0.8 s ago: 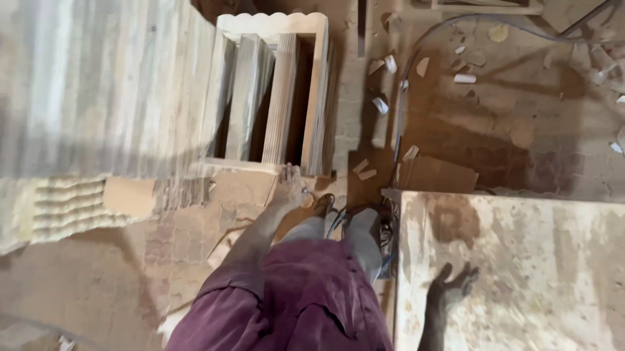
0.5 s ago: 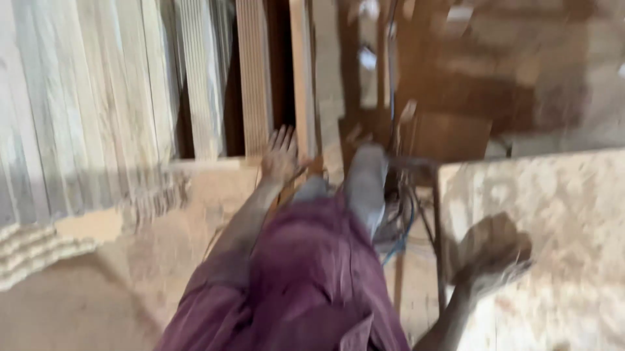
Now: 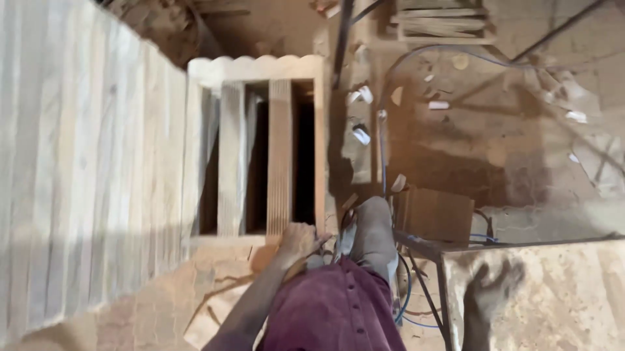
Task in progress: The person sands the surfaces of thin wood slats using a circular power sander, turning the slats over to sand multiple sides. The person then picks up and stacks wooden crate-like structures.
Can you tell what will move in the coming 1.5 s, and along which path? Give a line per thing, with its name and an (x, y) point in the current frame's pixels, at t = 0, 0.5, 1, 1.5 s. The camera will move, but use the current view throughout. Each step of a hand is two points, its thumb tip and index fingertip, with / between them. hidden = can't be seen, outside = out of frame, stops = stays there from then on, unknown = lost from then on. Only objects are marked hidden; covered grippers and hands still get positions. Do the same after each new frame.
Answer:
slatted wooden crate frame with scalloped edge: (256, 151) (257, 131) hidden hidden
left hand: (332, 236)/(310, 242) (346, 180)/(336, 197) (418, 72)/(409, 81) outside
right hand: (484, 265)/(503, 258) (467, 163)/(475, 166) (528, 134)/(529, 127) outside

